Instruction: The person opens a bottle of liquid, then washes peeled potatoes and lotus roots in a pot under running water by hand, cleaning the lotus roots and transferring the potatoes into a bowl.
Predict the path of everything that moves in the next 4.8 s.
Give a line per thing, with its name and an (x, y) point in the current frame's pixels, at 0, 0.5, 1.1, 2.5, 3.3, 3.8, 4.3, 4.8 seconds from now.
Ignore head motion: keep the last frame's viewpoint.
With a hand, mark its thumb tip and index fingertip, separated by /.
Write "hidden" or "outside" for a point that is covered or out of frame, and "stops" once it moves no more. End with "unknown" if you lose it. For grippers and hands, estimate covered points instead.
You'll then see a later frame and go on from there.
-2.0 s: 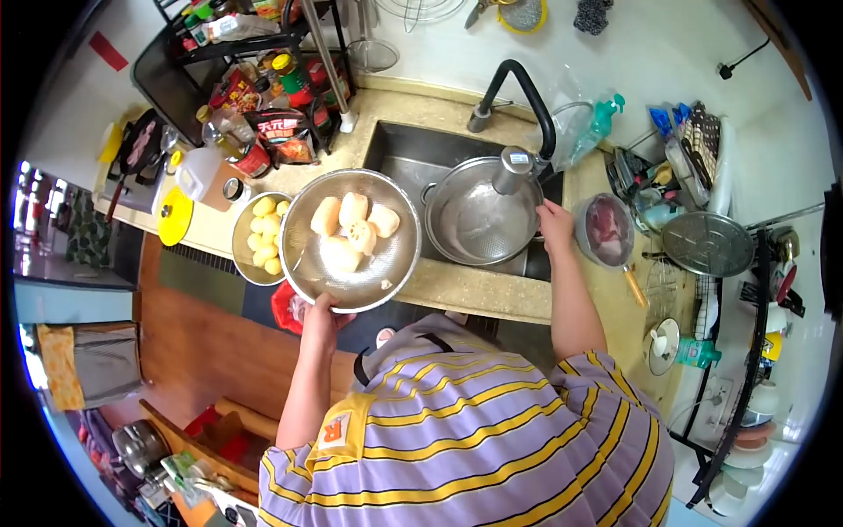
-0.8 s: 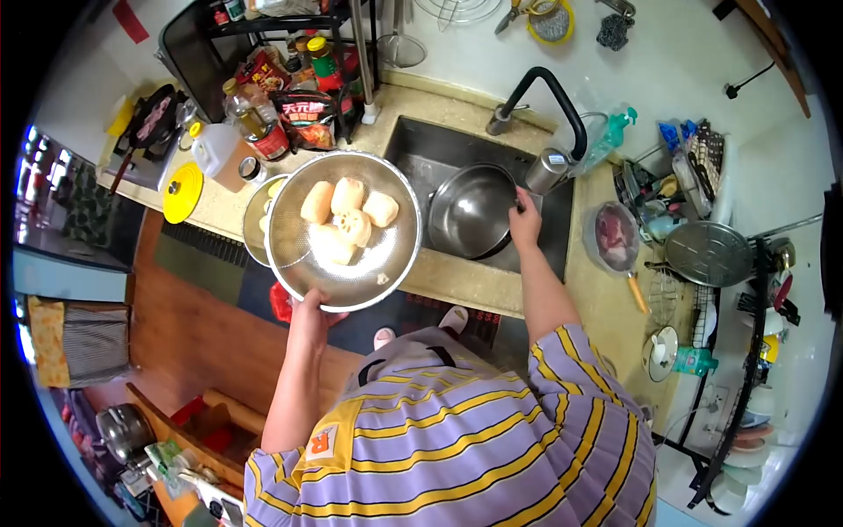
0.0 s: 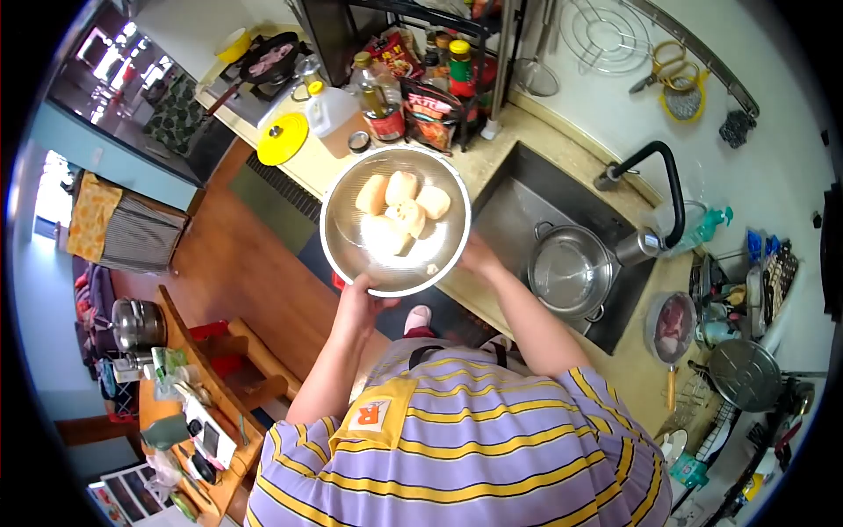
large steel colander: (395, 220) (307, 211) (413, 199) (422, 198) stops
small perforated steel bowl: (381, 204) (420, 217) (580, 284) (604, 297) (600, 363) (574, 288) (533, 275) (473, 246)
peeled lotus root piece: (407, 217) (320, 210) (427, 202) (444, 208) stops
bunch of peeled potatoes: (394, 202) (402, 207) (581, 284) (563, 274) (572, 272) stops
left hand: (371, 278)/(380, 266) (295, 258)/(301, 250) (388, 228)/(405, 240) (559, 286)/(558, 288) (551, 293)/(548, 295) (551, 289)/(554, 269) (504, 298)/(501, 260) (437, 296)/(424, 260)
right hand: (450, 237)/(450, 228) (433, 233)/(443, 222) (594, 307)/(598, 303) (642, 293)/(648, 287) (607, 396)/(611, 389) (603, 326)/(632, 308) (526, 255)/(530, 239) (435, 265)/(428, 259)

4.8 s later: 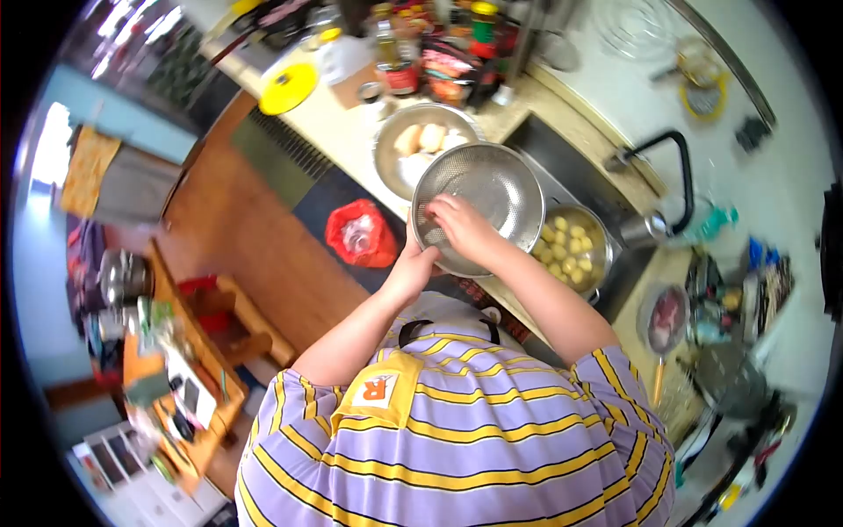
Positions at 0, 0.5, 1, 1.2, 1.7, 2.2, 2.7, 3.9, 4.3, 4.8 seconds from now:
small perforated steel bowl: (477, 208) (269, 191) (220, 167) (219, 167) (313, 169) (585, 249) (608, 242) (561, 237) (544, 259) (606, 332)
left hand: (439, 251)/(428, 214) (251, 228)/(224, 201) (225, 208)/(209, 186) (229, 210)/(220, 188) (287, 214)/(282, 177) (547, 251)/(551, 227) (575, 256)/(575, 229) (514, 223)/(525, 184) (490, 235)/(508, 206) (508, 256)/(524, 248)
right hand: (439, 219)/(432, 212) (285, 230)/(282, 227) (252, 188)/(246, 183) (238, 152)/(233, 140) (339, 214)/(348, 205) (586, 282)/(585, 279) (601, 239)/(597, 240) (584, 254)/(603, 227) (577, 298)/(592, 273) (587, 365)/(597, 363)

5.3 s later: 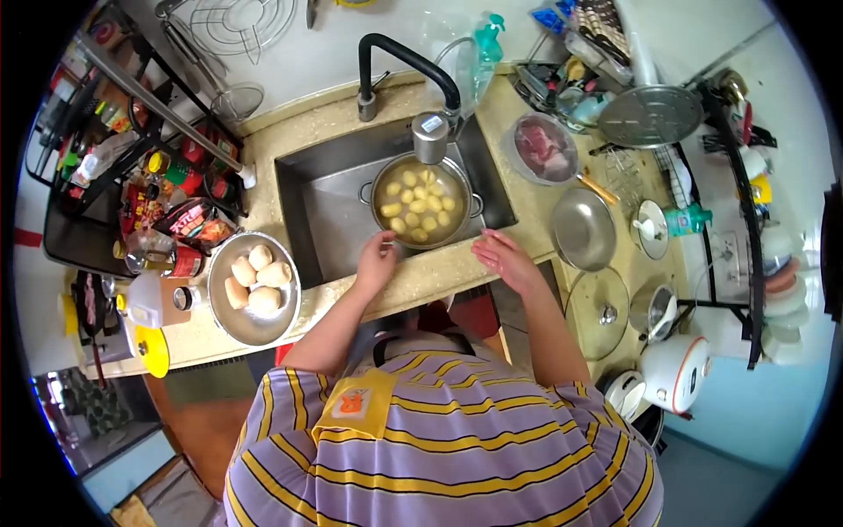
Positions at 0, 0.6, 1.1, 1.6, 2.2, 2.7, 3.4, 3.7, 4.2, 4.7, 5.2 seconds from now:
bunch of peeled potatoes: (418, 206) (421, 205) (419, 204) (418, 207) (428, 219) (428, 212) (427, 227) (430, 217) (428, 217) (435, 225) (530, 221)
left hand: (392, 248)/(393, 235) (407, 199)/(390, 186) (404, 187)/(398, 192) (395, 187)/(385, 181) (397, 199)/(392, 199) (421, 232)/(408, 200) (395, 204)/(392, 204) (418, 220)/(392, 203) (423, 206)/(418, 210) (420, 199)/(431, 200) (535, 195)/(536, 192)
right hand: (492, 237)/(483, 232) (417, 188)/(429, 174) (410, 193)/(419, 184) (407, 177)/(410, 167) (423, 187)/(423, 187) (421, 223)/(426, 200) (406, 206)/(402, 199) (430, 200)/(428, 184) (422, 197)/(419, 204) (428, 182)/(420, 192) (551, 190)/(549, 182)

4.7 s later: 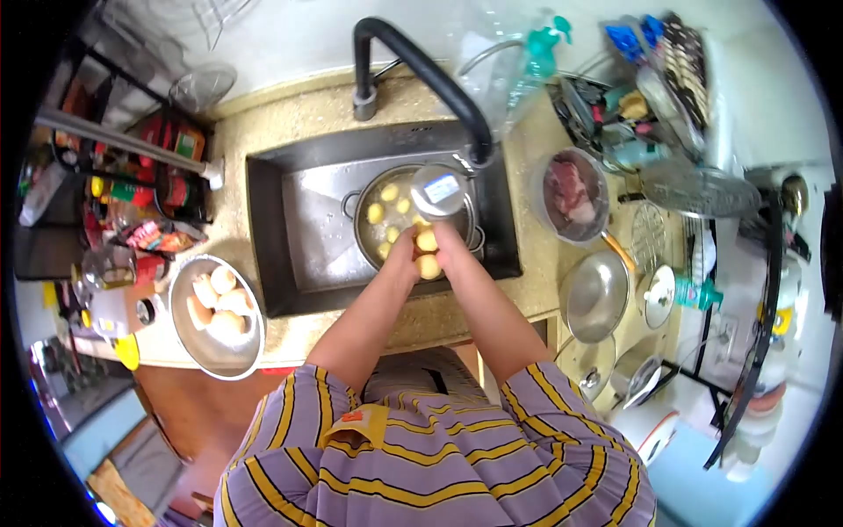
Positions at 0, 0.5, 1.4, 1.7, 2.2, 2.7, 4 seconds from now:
bunch of peeled potatoes: (427, 252) (527, 272) (588, 292) stops
left hand: (414, 226)/(427, 228) (551, 261)/(553, 253) (452, 240)/(453, 233) (400, 213)/(406, 196) (413, 241)/(401, 226) (419, 223)/(412, 230) (511, 272)/(510, 259)
right hand: (427, 208)/(416, 216) (571, 259)/(571, 246) (483, 254)/(482, 248) (419, 209)/(418, 192) (418, 229)/(429, 222) (415, 225)/(414, 232) (556, 282)/(548, 273)

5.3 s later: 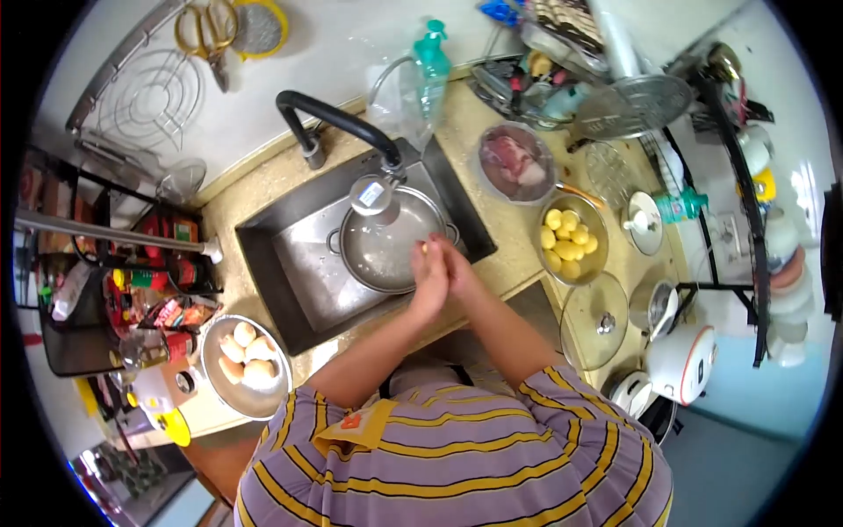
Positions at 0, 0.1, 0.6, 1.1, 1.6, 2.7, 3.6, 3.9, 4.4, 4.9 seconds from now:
two-handled steel pot: (393, 238) (393, 238) (393, 238) (393, 238) (394, 240) (362, 250) (308, 272) (355, 255) (386, 238) (370, 245)
left hand: (440, 247)/(434, 239) (484, 257)/(464, 236) (587, 262)/(583, 240) (589, 211)/(593, 207) (400, 279)/(392, 249) (311, 313)/(306, 303) (242, 340)/(241, 331) (251, 338)/(250, 329) (271, 358)/(268, 349) (244, 404)/(228, 412)
right hand: (440, 236)/(430, 233) (469, 241)/(453, 229) (592, 260)/(574, 238) (617, 274)/(601, 248) (439, 246)/(444, 222) (387, 256)/(400, 228) (317, 305)/(298, 284) (389, 254)/(396, 230) (425, 241)/(429, 228) (272, 347)/(260, 343)

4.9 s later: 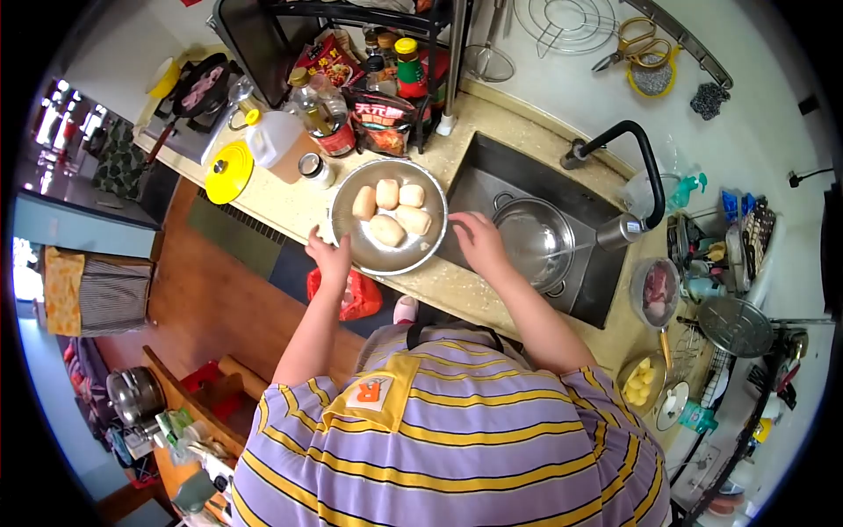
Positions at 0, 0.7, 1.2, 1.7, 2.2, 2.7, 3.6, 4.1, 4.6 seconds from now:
large steel colander: (387, 216) (394, 212) (419, 234) (507, 239) (521, 208) (496, 206) (566, 256) (562, 260) (549, 262)
peeled lotus root piece: (412, 220) (473, 238) (566, 277) (568, 275) (571, 288) (558, 282) (621, 286) (559, 271) (557, 269)
left hand: (347, 236)/(321, 225) (434, 234)/(425, 200) (459, 274)/(469, 258) (516, 285)/(522, 285) (522, 270)/(522, 265) (480, 255)/(495, 256) (543, 301)/(564, 299) (538, 309)/(555, 306) (526, 319)/(544, 313)
right hand: (458, 230)/(454, 217) (468, 254)/(480, 226) (559, 286)/(569, 268) (562, 281)/(568, 267) (565, 293)/(574, 281) (550, 284)/(558, 273) (613, 287)/(630, 281) (562, 255)/(565, 253) (548, 253)/(554, 253)

